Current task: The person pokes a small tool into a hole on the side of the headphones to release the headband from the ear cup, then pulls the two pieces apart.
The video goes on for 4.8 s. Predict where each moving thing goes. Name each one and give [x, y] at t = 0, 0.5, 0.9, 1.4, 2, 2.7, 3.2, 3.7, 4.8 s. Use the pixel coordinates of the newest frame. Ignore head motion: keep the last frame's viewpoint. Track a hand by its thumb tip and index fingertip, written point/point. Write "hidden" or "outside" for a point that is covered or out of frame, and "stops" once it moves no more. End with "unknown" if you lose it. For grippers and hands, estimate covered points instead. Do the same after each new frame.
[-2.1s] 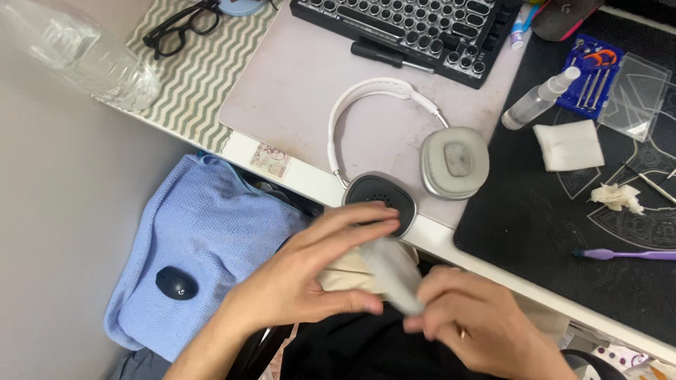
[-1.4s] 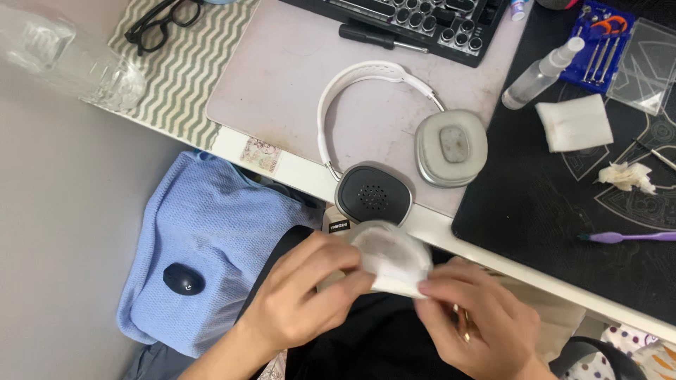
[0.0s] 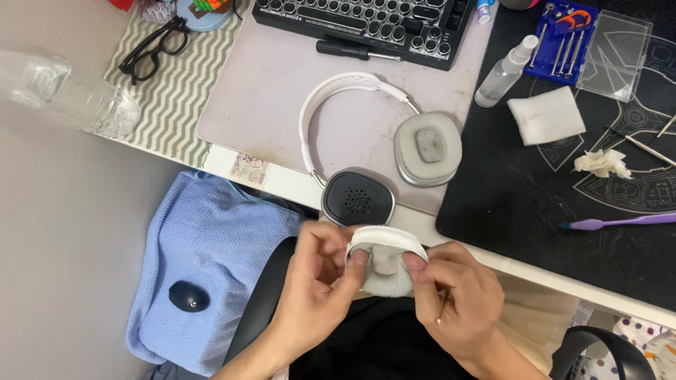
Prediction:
white over-ear headphones: [377, 150] [377, 150] [377, 150] [377, 150] [377, 150] [377, 150] [365, 147] [349, 161] [357, 192]
grey ear cushion: [387, 261] [337, 244] [342, 237] [342, 228] [386, 203] [337, 204] [336, 206] [325, 192] [335, 217]
gold metal tweezers: [443, 304] [437, 296] [432, 290] [426, 283] [390, 250] [352, 215] [354, 213] hidden [557, 258]
left hand: [368, 258]/[344, 248] [347, 237]/[331, 231] [362, 241]/[322, 244] [353, 228]/[322, 221] [296, 223]/[274, 206] [311, 236]/[310, 204] [327, 203]/[325, 198] [304, 173]/[322, 172] [278, 196]/[335, 167]
right hand: [407, 255]/[420, 270] [359, 275]/[377, 275] [376, 247]/[397, 252] [376, 259]/[401, 267] [387, 181]/[367, 180] [343, 246]/[330, 173] [333, 244]/[317, 173] [349, 243]/[327, 193] [589, 267]/[472, 277]

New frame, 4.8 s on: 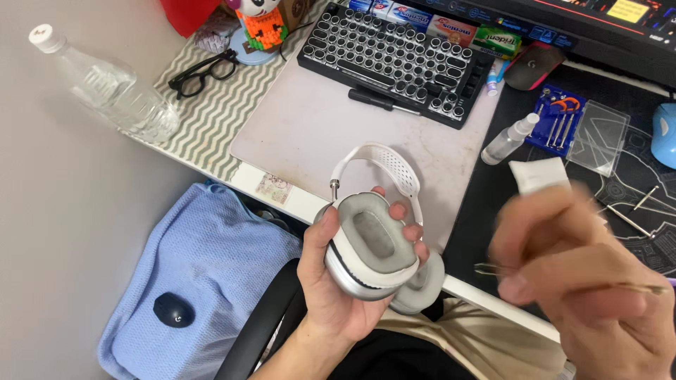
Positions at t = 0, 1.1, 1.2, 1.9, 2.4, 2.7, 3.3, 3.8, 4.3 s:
grey ear cushion: [376, 236] [371, 234] [367, 235] [358, 240] [355, 238] [360, 247] [363, 252] [355, 240] [386, 210]
gold metal tweezers: [565, 279] [470, 307] [443, 307] [395, 311] [391, 307] [469, 316] [480, 310] [395, 303] [414, 275]
left hand: [331, 213]/[380, 196] [328, 215]/[373, 196] [324, 216]/[369, 196] [307, 222]/[361, 205] [300, 220]/[358, 203] [313, 234]/[361, 205] [317, 238]/[364, 208] [301, 225]/[366, 209] [318, 199]/[405, 193]
right hand: [590, 282]/[496, 293] [460, 318]/[427, 312] [463, 348]/[424, 323] [394, 344]/[400, 324] [404, 339]/[394, 336] [471, 335]/[463, 318] [457, 311]/[442, 310] [396, 344]/[400, 323] [422, 325]/[413, 308]

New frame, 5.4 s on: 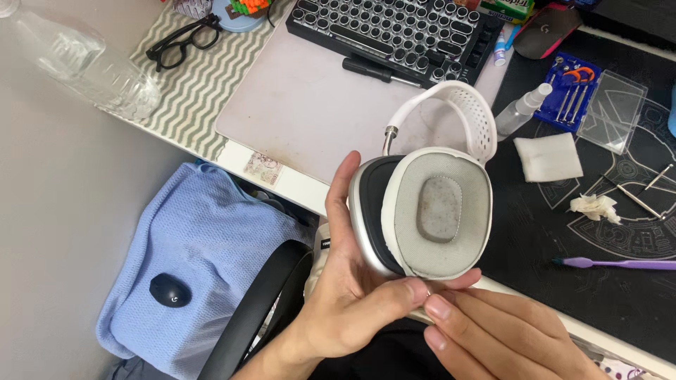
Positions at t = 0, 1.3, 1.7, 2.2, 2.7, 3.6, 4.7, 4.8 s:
white over-ear headphones: [423, 177] [436, 205] [419, 200] [397, 197] [388, 203] [399, 208] [377, 187] [375, 183]
grey ear cushion: [439, 210] [466, 270] [457, 264] [443, 253] [436, 250] [468, 271] [405, 248] [406, 258]
gold metal tweezers: hidden hidden [471, 220] [461, 198] [453, 179] [516, 230] hidden hidden
left hand: [423, 287]/[358, 161] [444, 325]/[386, 188] [427, 315]/[383, 189] [417, 320]/[376, 186] [407, 316]/[374, 187] [407, 315]/[378, 184] [407, 312]/[362, 186] [412, 308]/[363, 182]
right hand: [444, 341]/[432, 326] [456, 299]/[429, 206] [428, 282]/[407, 248] [401, 233]/[402, 246] [386, 220]/[370, 224] [447, 286]/[432, 269] [375, 288]/[419, 311] [368, 265]/[394, 279]

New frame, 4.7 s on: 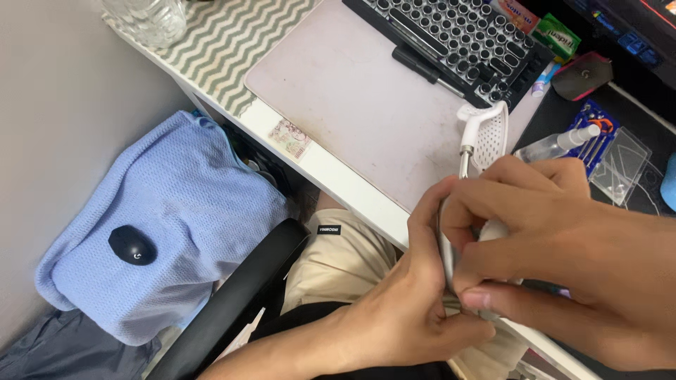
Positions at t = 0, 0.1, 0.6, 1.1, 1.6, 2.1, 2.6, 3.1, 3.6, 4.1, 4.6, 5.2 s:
white over-ear headphones: [468, 185] [464, 180] [463, 190] [460, 189] [465, 188] [471, 191] [474, 195] [450, 183] [444, 184] stops
grey ear cushion: [494, 253] [490, 264] [490, 242] [493, 234] [490, 229] [488, 246] [487, 256] [464, 245] [456, 252] [458, 237] [457, 240] [446, 234]
gold metal tweezers: hidden hidden hidden [512, 180] [548, 239] [578, 263] [581, 253] [584, 244] [520, 246] [505, 211] [532, 187] [534, 201]
left hand: [481, 318]/[443, 179] [486, 314]/[440, 176] [485, 309]/[438, 175] [473, 301]/[429, 178] [476, 301]/[426, 177] [479, 308]/[429, 183] [463, 314]/[426, 187] [428, 295]/[426, 181] [436, 306]/[428, 185] [430, 297]/[421, 184] [431, 297]/[420, 182] [430, 293]/[412, 186]
right hand: [471, 289]/[494, 319] [453, 263]/[469, 282] [439, 235]/[453, 237] [442, 233]/[459, 195] [464, 207]/[500, 214] [516, 211]/[477, 201] [515, 224]/[475, 204] [484, 216]/[486, 228] [455, 233]/[462, 247] [457, 185]/[458, 190] [444, 188]/[450, 187] [454, 220]/[418, 156]

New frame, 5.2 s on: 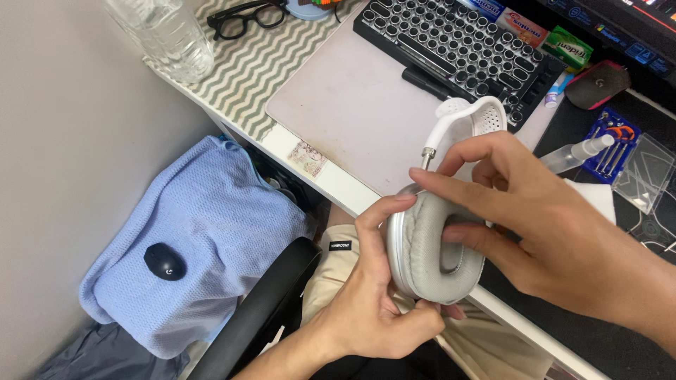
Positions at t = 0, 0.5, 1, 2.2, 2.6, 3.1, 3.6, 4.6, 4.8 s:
white over-ear headphones: [444, 196] [457, 200] [464, 200] [466, 197] [467, 196] [488, 206] [482, 209] [474, 215] [462, 215]
grey ear cushion: [447, 246] [452, 242] [450, 239] [430, 227] [427, 230] [434, 239] [430, 251] [436, 263] [428, 263]
gold metal tweezers: [526, 212] [528, 223] [533, 230] hidden hidden hidden hidden hidden hidden
left hand: [434, 302]/[413, 201] [410, 287]/[422, 201] [406, 285]/[409, 191] [388, 234]/[390, 187] [383, 235]/[386, 187] [400, 240]/[403, 200] [400, 257]/[395, 212] [402, 272]/[395, 228] [390, 275]/[382, 232]
right hand: [456, 232]/[417, 174] [449, 212]/[443, 188] [447, 210]/[442, 194] [477, 270]/[477, 280] [479, 272]/[478, 281] [468, 279]/[479, 261] [476, 279]/[477, 292] [479, 286]/[472, 243] [467, 294]/[470, 232]

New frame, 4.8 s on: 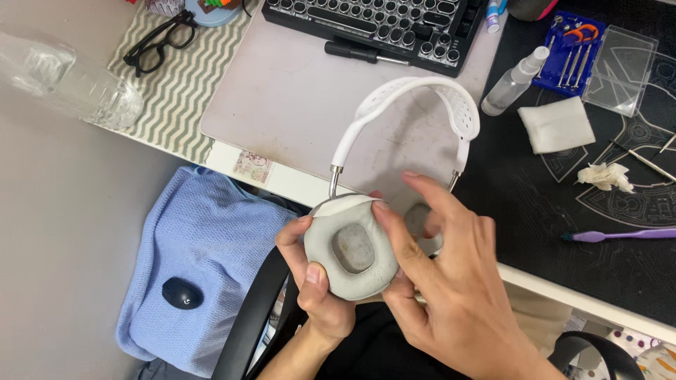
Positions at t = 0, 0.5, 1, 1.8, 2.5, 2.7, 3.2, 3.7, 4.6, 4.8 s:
white over-ear headphones: [386, 188] [408, 198] [410, 185] [397, 197] [391, 198] [391, 198] [386, 199] [368, 197] stops
grey ear cushion: [354, 249] [365, 260] [378, 227] [404, 211] [403, 229] [404, 229] [398, 224] [392, 218] [401, 206] [398, 205]
gold metal tweezers: hidden hidden hidden [551, 314] [535, 374] [513, 355] [512, 352] [510, 349] [484, 328] [499, 341]
left hand: [319, 272]/[310, 228] [325, 277]/[325, 229] [323, 230]/[334, 173] [346, 233]/[342, 178] [349, 264]/[343, 198] [340, 267]/[339, 198] [347, 256]/[332, 196] [346, 253]/[323, 197] [360, 235]/[336, 182] [363, 238]/[332, 185]
right hand: [401, 270]/[380, 207] [406, 287]/[399, 205] [458, 281]/[460, 233] [531, 326]/[498, 290] [480, 297]/[457, 300] [485, 277]/[461, 297] [472, 282]/[456, 295] [450, 254]/[445, 277] [443, 274]/[459, 266] [436, 269]/[455, 267]

